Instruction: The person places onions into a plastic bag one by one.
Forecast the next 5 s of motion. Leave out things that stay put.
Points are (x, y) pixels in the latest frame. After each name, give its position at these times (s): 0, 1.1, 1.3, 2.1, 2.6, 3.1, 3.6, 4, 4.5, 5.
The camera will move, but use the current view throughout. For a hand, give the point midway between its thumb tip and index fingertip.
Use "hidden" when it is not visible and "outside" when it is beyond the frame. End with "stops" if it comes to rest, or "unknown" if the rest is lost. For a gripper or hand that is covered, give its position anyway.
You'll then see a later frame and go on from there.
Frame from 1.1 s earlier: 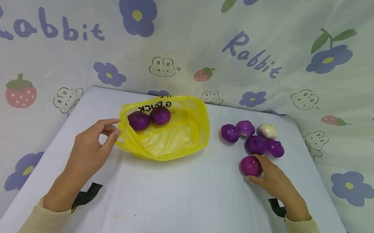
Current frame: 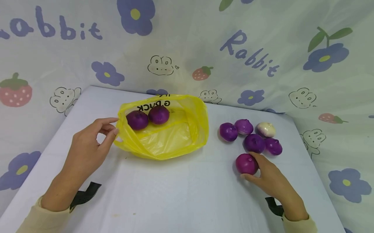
magenta-red onion: (247, 164) (239, 161) (238, 158) (230, 147) (226, 144) (217, 141) (202, 135) (194, 128) (184, 122) (181, 120)
right hand: (240, 165) (233, 162) (232, 159) (223, 148) (218, 145) (209, 142) (194, 136) (187, 130) (177, 124) (175, 120)

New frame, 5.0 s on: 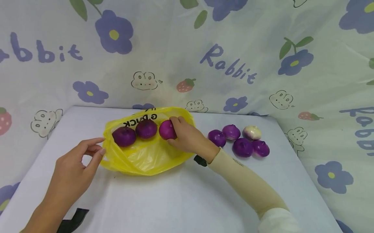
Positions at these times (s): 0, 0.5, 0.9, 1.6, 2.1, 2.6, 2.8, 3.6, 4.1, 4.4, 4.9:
magenta-red onion: (167, 130) (164, 127) (163, 124) (164, 125) (164, 122) stops
right hand: (161, 131) (157, 129) (156, 126) (159, 125) (158, 123) (161, 124) (163, 127) (166, 144) (165, 149) (167, 146) (190, 143)

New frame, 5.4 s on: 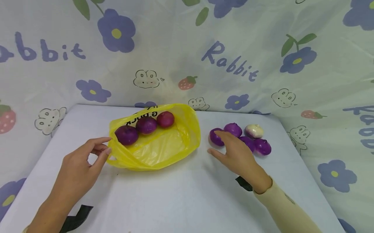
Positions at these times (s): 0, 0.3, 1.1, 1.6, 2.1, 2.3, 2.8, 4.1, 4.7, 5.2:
dark purple onion: (248, 144) (246, 144) (243, 145) (243, 145) (243, 144) (243, 144) (243, 144) (219, 133) (182, 136) (162, 133)
right hand: (206, 143) (219, 142) (238, 145) (240, 145) (240, 144) (240, 145) (239, 144) (212, 135) (175, 138) (155, 135)

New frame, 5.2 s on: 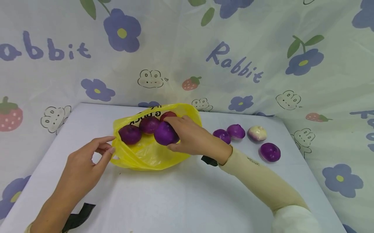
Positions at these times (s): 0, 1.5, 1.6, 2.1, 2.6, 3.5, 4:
dark purple onion: (166, 133) (137, 149) stops
right hand: (159, 135) (128, 152) (128, 152) (131, 152) (133, 152) (152, 147) (173, 149)

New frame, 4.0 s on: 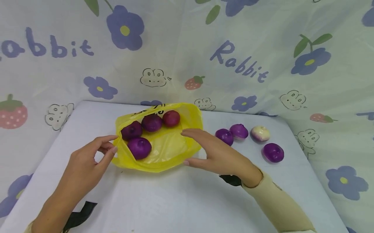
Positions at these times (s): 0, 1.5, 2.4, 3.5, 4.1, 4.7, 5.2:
right hand: (176, 148) (221, 137) (215, 137) (217, 139) (220, 140) (218, 141) (215, 140)

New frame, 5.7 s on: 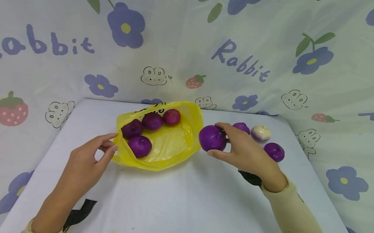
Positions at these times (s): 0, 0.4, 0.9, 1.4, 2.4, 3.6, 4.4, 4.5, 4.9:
glossy purple onion: (212, 138) (202, 136) (190, 132) (181, 134) (166, 133) (157, 137) stops
left hand: (108, 143) (108, 143) (106, 142) (107, 143) (107, 144) (104, 150) stops
right hand: (206, 140) (195, 139) (183, 135) (173, 137) (157, 134) (150, 138) (150, 139) (151, 139) (156, 137)

